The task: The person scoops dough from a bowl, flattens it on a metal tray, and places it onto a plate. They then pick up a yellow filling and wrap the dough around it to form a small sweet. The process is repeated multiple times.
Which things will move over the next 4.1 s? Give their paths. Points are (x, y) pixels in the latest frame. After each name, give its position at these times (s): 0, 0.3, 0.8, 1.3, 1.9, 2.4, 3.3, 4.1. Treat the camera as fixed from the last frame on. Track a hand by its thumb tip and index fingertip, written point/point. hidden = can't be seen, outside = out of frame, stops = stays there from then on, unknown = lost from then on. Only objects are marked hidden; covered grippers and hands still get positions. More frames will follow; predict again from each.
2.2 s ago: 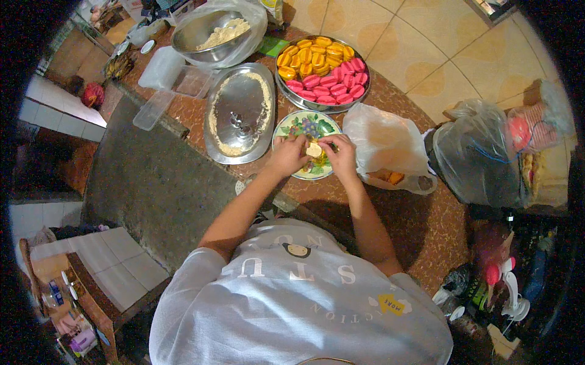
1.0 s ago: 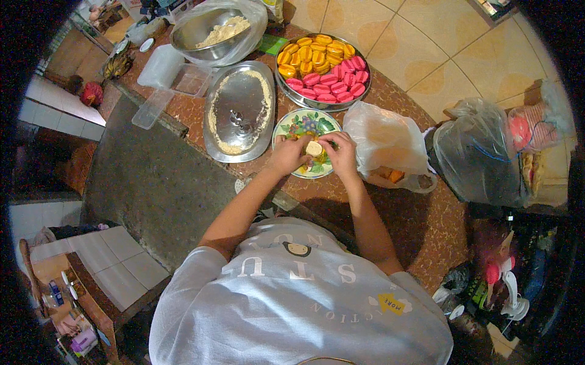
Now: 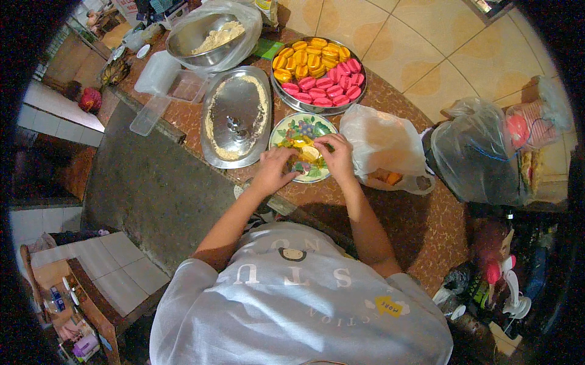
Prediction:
yellow cellophane wrapper: (304, 150) (312, 153) (320, 153) (314, 154) (312, 152) stops
left hand: (298, 172)/(297, 154) (306, 159)/(307, 152) (310, 152)/(311, 147) (308, 149)/(310, 143) (307, 151)/(309, 140) (303, 152)/(304, 142) (301, 151)/(300, 146) (299, 150)/(297, 146)
right hand: (316, 145)/(318, 141) (317, 145)/(318, 140) (329, 154)/(327, 139) (325, 158)/(325, 152) (318, 150)/(319, 143) stops

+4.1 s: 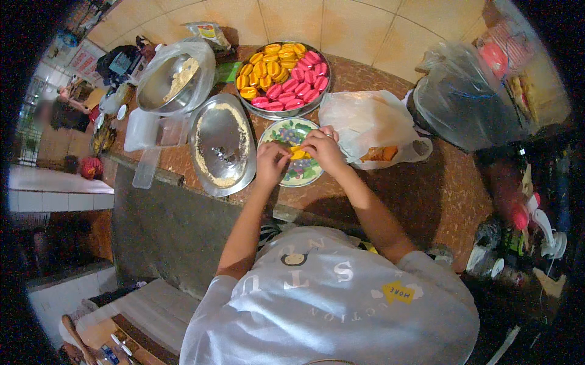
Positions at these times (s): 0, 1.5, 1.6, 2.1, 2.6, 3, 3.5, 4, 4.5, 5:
left hand: (289, 157)/(285, 153) (289, 158)/(284, 154) (288, 157)/(284, 154) (284, 155)/(282, 152) (285, 157)/(286, 151) (279, 151)/(277, 141) (286, 155)/(280, 149) (284, 156)/(285, 152) stops

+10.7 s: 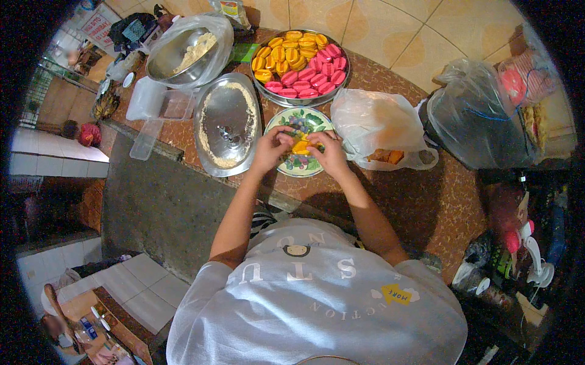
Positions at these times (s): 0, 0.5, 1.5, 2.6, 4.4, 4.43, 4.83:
left hand: (290, 144)/(290, 130) (288, 145)/(285, 135) (300, 158)/(299, 139) (300, 135)/(298, 126) (294, 147)/(285, 141) stops
right hand: (309, 149)/(309, 137) (310, 153)/(310, 135) (314, 168)/(314, 166) (306, 154)/(308, 150) (311, 148)/(312, 145) stops

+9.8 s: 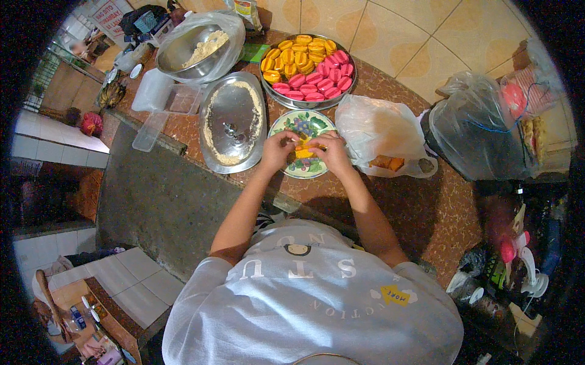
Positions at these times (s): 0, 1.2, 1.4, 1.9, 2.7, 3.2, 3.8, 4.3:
left hand: (294, 144)/(295, 139) (305, 153)/(305, 146) stops
right hand: (311, 151)/(311, 144) (317, 150)/(317, 146) (323, 147)/(323, 143) (315, 153)/(315, 150) (313, 155)/(317, 141) (311, 152)/(315, 138) (312, 152)/(320, 148) (313, 150)/(322, 147)

